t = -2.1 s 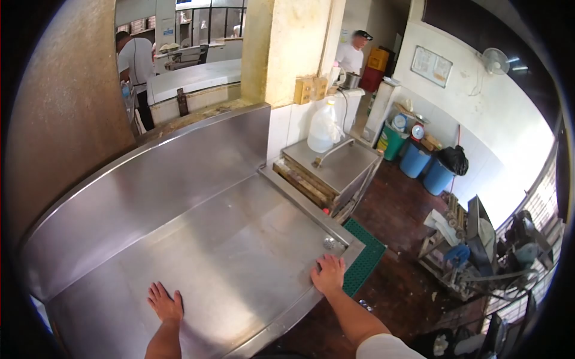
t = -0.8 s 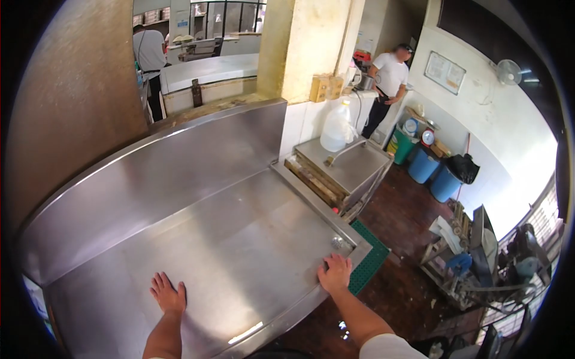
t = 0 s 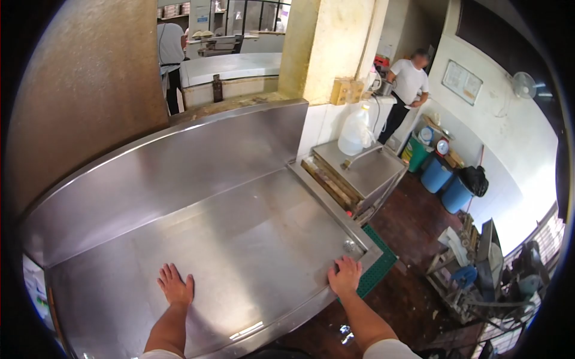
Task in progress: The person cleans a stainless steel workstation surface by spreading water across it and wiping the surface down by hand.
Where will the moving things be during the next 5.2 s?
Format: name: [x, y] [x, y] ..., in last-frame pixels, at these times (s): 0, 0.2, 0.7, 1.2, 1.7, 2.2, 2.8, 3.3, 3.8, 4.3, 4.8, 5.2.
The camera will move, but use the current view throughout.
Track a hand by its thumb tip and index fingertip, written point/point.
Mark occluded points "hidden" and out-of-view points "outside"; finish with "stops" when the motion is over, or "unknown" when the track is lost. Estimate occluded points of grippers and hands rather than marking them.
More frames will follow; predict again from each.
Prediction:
right hand: [331, 270]/[337, 262] [332, 271]/[337, 262] [332, 270]/[337, 262] [332, 270]/[337, 262] [331, 270]/[337, 262] [222, 273]/[231, 255] [284, 269]/[295, 255] [241, 269]/[248, 249] [287, 266]/[303, 249] [117, 349]/[107, 333] [99, 310]/[97, 292] [178, 304]/[190, 291]

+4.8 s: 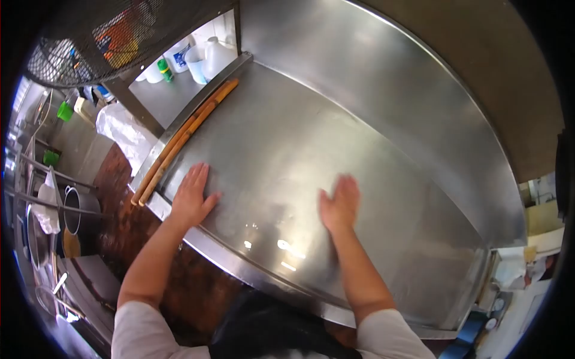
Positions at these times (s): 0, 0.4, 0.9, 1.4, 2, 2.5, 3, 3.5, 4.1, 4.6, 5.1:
left hand: [216, 195]/[204, 166] [334, 118]/[319, 95] [371, 188]/[368, 165] [369, 182]/[359, 162] [443, 260]/[447, 243] stops
right hand: [322, 194]/[344, 177] [409, 270]/[423, 270] [370, 242]/[394, 234] [435, 269]/[446, 266] [451, 236]/[459, 232] [474, 261]/[478, 267] [459, 284]/[464, 287] [456, 298]/[462, 301] [469, 231]/[476, 232] [462, 300]/[465, 304] [455, 260]/[461, 259]

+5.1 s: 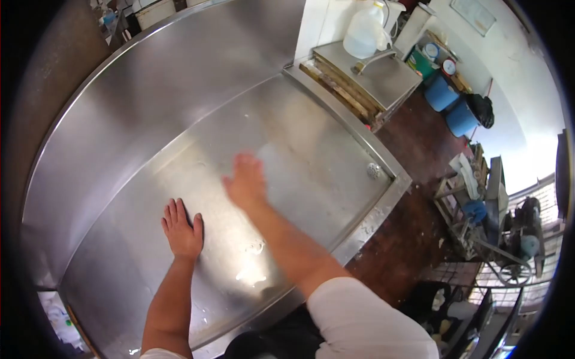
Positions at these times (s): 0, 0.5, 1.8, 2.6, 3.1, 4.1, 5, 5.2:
right hand: [225, 178]/[240, 156] [387, 173]/[408, 169] [235, 185]/[257, 161] [250, 199]/[268, 175] [312, 159]/[333, 146] [335, 176]/[354, 161] [334, 162]/[354, 146] [344, 172]/[362, 160]

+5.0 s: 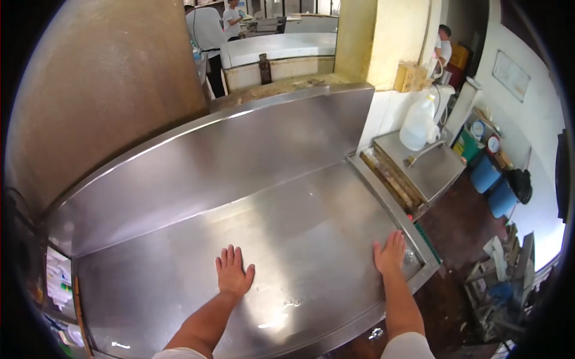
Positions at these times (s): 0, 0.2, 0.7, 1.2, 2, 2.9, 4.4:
left hand: [252, 268]/[237, 250] [251, 268]/[236, 250] [252, 268]/[236, 250] [252, 268]/[236, 250] [252, 268]/[236, 250] [288, 300]/[275, 283] [136, 331]/[125, 333]
right hand: [376, 245]/[395, 233] [382, 254]/[400, 245] [385, 285]/[402, 272] [409, 332]/[414, 319] [308, 302]/[325, 281] [381, 310]/[400, 297] [319, 320]/[332, 308]

